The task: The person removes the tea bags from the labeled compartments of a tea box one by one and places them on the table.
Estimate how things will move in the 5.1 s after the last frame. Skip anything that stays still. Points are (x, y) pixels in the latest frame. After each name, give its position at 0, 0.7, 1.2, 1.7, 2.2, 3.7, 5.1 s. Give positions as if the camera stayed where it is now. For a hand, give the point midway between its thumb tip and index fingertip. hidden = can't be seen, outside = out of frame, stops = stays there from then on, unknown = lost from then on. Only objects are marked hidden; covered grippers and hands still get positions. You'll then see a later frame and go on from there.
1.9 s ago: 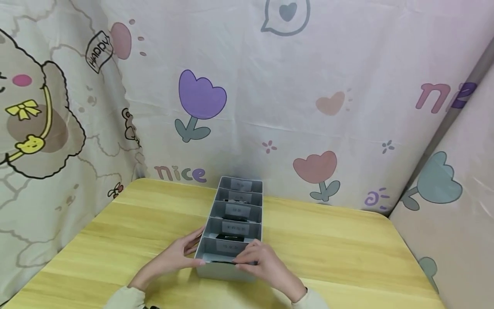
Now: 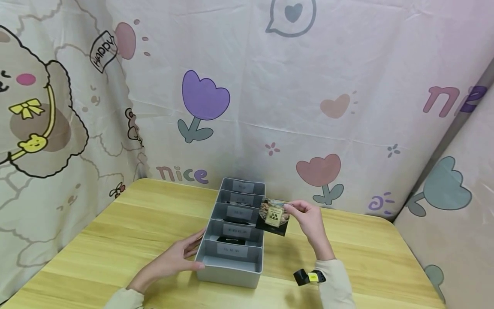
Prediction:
black tea bag with yellow label: (273, 217) (279, 218) (280, 222) (280, 227) (278, 231) stops
right hand: (281, 208) (285, 208) (286, 211) (284, 217) (281, 221) (282, 223) (269, 222)

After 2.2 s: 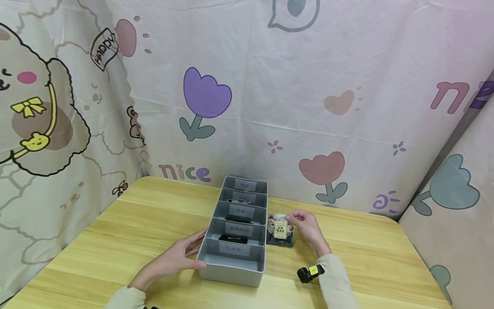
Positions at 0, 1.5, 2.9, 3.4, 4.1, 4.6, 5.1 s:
right hand: (283, 220) (285, 222) (271, 221) (245, 234) (228, 243) (231, 248) (231, 249)

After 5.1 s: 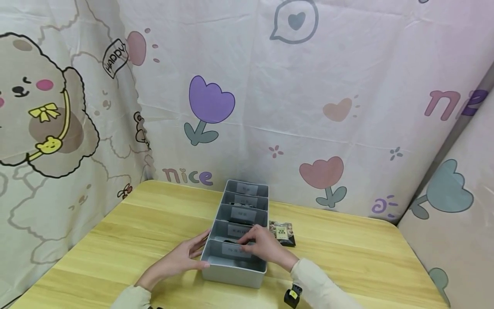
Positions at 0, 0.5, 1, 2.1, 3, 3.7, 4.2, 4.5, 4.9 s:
black tea bag with teal label: (233, 242) (233, 241) (233, 242) (251, 225) (281, 223) (301, 223) (308, 228) stops
right hand: (233, 249) (235, 248) (235, 246) (257, 216) (286, 213) (306, 214) (313, 218) stops

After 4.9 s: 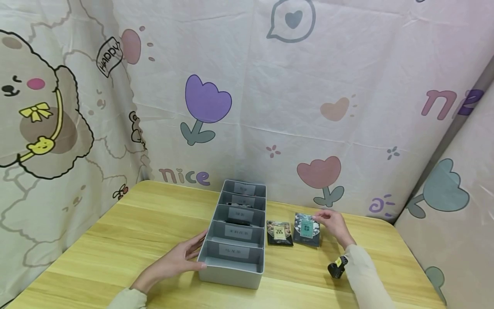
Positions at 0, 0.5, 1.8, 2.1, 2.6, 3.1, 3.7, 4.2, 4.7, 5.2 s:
right hand: (311, 220) (310, 222) (309, 218) (309, 219) (304, 220) (289, 219) (260, 222) (244, 226) (239, 228) (239, 229)

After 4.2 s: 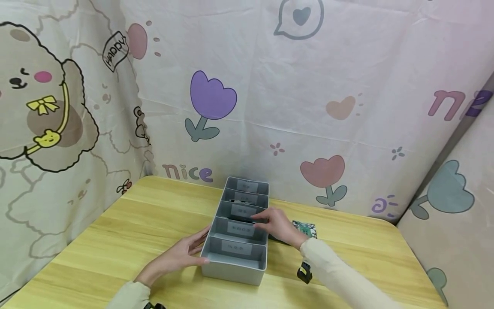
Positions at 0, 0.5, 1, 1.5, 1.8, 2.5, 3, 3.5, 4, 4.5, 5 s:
black tea bag with green label: (242, 218) (241, 219) (240, 219) (241, 219) (241, 218) (246, 209) (262, 202) (273, 212) (290, 218) (306, 221) (321, 225)
right hand: (247, 224) (242, 225) (242, 226) (242, 224) (242, 222) (250, 203) (266, 190) (277, 200) (293, 207) (309, 210) (320, 212)

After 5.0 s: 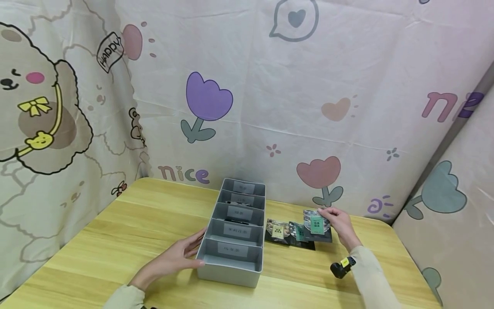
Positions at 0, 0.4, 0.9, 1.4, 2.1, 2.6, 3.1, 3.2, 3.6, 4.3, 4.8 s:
black tea bag with green label: (317, 226) (324, 230) (327, 235) (326, 237) stops
right hand: (316, 213) (324, 219) (327, 224) (328, 226) (329, 226) (326, 226) (315, 225) (311, 224) (290, 220) (259, 215) (243, 215)

